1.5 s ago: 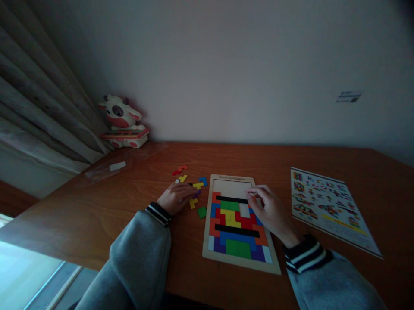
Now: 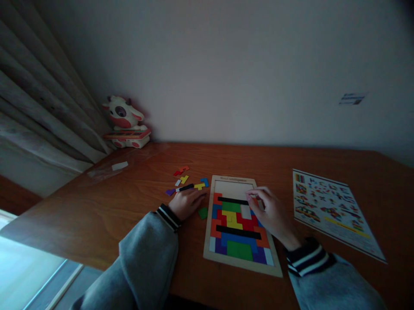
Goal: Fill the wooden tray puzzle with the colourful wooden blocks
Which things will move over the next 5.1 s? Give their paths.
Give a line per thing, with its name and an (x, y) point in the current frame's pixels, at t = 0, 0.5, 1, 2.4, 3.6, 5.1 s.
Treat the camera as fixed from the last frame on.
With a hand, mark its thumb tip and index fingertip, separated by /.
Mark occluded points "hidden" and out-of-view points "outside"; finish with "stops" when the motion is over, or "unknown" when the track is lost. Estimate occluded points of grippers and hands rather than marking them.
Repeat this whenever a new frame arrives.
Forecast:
purple block: (204, 194) (222, 195) (244, 196) (255, 197) (247, 212) (245, 211)
purple block: (170, 192) (170, 192) (170, 192) (250, 203) (245, 214) (247, 214)
left hand: (202, 197)/(207, 192) (221, 211)/(226, 207) (199, 194)/(202, 185) (246, 205)/(246, 201) (244, 224)/(245, 223) (207, 188)/(210, 187)
right hand: (249, 197)/(247, 195) (234, 215)/(230, 209) (248, 200)/(248, 203) (259, 200)/(254, 191) (248, 206)/(243, 203) (264, 198)/(259, 195)

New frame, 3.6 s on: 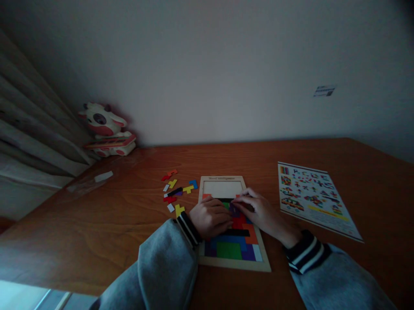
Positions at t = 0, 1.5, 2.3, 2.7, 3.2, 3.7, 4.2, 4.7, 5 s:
purple block: (235, 210) (223, 214) stops
purple block: (234, 213) (226, 217) stops
orange block: (172, 172) (172, 172) (172, 172) (172, 174) (175, 183) (179, 185) stops
small yellow block: (173, 183) (173, 183) hidden hidden hidden (183, 195) (183, 196) (183, 196) (182, 199)
left hand: (232, 223)/(233, 223) (194, 191)/(197, 189) (183, 201)/(183, 189) (182, 186)/(177, 175) (180, 188)/(181, 184) (181, 189)/(182, 185) (176, 190)/(183, 182) (179, 188)/(181, 183) (181, 187)/(184, 186)
right hand: (236, 204)/(231, 202) (250, 195)/(247, 192) (248, 196)/(247, 194) stops

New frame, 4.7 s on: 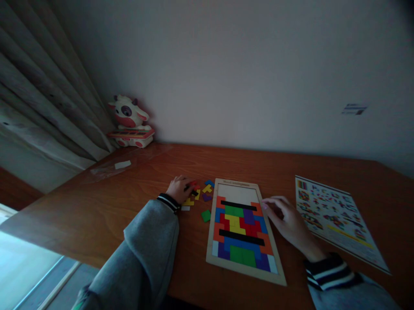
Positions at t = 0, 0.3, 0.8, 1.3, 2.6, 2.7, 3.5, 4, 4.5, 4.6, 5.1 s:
wooden puzzle tray: (242, 227) (242, 227) (242, 227) (242, 227) (242, 228) (242, 228) (244, 242) (244, 248) (250, 255) stops
orange block: (195, 183) (195, 183) (195, 183) (193, 183) (220, 192) (215, 188) (218, 195) (220, 196) (230, 195) (229, 196) (234, 212)
left hand: (194, 186)/(195, 181) (197, 185)/(198, 184) (197, 185)/(196, 184) (200, 188)/(196, 180) (222, 197)/(219, 189) (216, 192)/(215, 189) (220, 197)/(219, 196) (222, 198)/(220, 197) (229, 197)/(225, 196) (231, 200)/(225, 198) (221, 203)/(225, 202)
right hand: (265, 206)/(262, 203) (265, 205)/(262, 203) (265, 206)/(262, 204) (264, 206)/(261, 204) (259, 198)/(257, 190) (263, 198)/(260, 190) (268, 211)/(257, 198) (260, 207)/(254, 196) (237, 199)/(233, 196) (235, 200)/(231, 199) (237, 211)/(233, 210)

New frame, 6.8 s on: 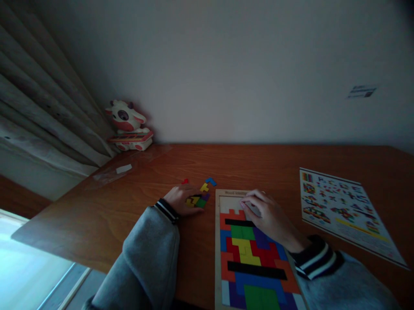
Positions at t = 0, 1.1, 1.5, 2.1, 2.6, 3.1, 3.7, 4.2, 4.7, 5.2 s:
yellow T-shaped block: hidden (186, 203) (186, 205) hidden hidden hidden hidden (228, 194) (231, 199) (234, 203)
left hand: (203, 211)/(205, 194) (195, 206)/(198, 195) (190, 208)/(196, 199) (191, 194)/(193, 190) (198, 205)/(201, 199) (191, 200)/(200, 193) (191, 199)/(200, 193) (226, 199)/(225, 196) (236, 206)/(230, 202) (227, 198)/(223, 197)
right hand: (245, 204)/(241, 205) (247, 201)/(243, 201) (246, 202)/(243, 201) (245, 202)/(242, 202) (245, 202)/(242, 203) (252, 195)/(249, 195) (262, 191)/(258, 190) (257, 198)/(252, 193) (243, 203)/(236, 200) (240, 199)/(238, 200)

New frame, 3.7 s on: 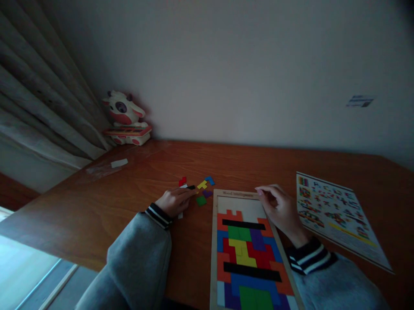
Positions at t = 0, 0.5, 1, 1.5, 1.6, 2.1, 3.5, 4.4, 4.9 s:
yellow T-shaped block: hidden (227, 195) (230, 201) (232, 204) (232, 206) (230, 210) stops
small yellow block: (196, 194) hidden hidden hidden hidden hidden (248, 192) (249, 192) (259, 192)
left hand: (188, 198)/(198, 192) (225, 200)/(223, 196) (235, 208)/(228, 203) (225, 198)/(221, 198) (226, 201)/(221, 200) (223, 195)/(220, 197) (181, 192)/(183, 187) (181, 203)/(182, 195) (183, 197)/(190, 192)
right hand: (260, 193)/(257, 191) (256, 200)/(251, 194) (241, 205)/(235, 201) (238, 201)/(236, 201) (237, 201)/(235, 202) (236, 207)/(235, 208) (252, 199)/(253, 197) (253, 198)/(253, 196) (262, 194)/(263, 198)

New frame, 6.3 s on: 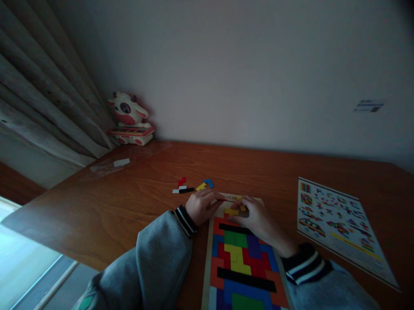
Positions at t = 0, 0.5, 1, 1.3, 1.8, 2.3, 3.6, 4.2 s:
yellow T-shaped block: (231, 212) (234, 208) (237, 204) (243, 199) (254, 190) (250, 194) (234, 206) (224, 194)
small yellow block: (242, 207) (246, 208) (253, 203) (256, 200) (263, 194) (258, 196) (248, 207) (251, 193)
red zigzag block: (219, 200) (223, 200) (227, 201) (224, 199) (230, 209) (235, 211) (233, 214) (233, 214)
left hand: (222, 202)/(224, 200) (222, 202)/(225, 202) (224, 203)/(229, 201) (224, 201)/(226, 198) (226, 212)/(234, 208) (222, 218)/(238, 209) (228, 208)/(227, 205) (221, 195)/(219, 192)
right hand: (228, 213)/(234, 210) (233, 209)/(238, 212) (241, 210)/(240, 211) (236, 215)/(232, 217) (254, 195)/(254, 194) (251, 198)/(249, 198) (238, 209)/(240, 204) (250, 199)/(250, 190)

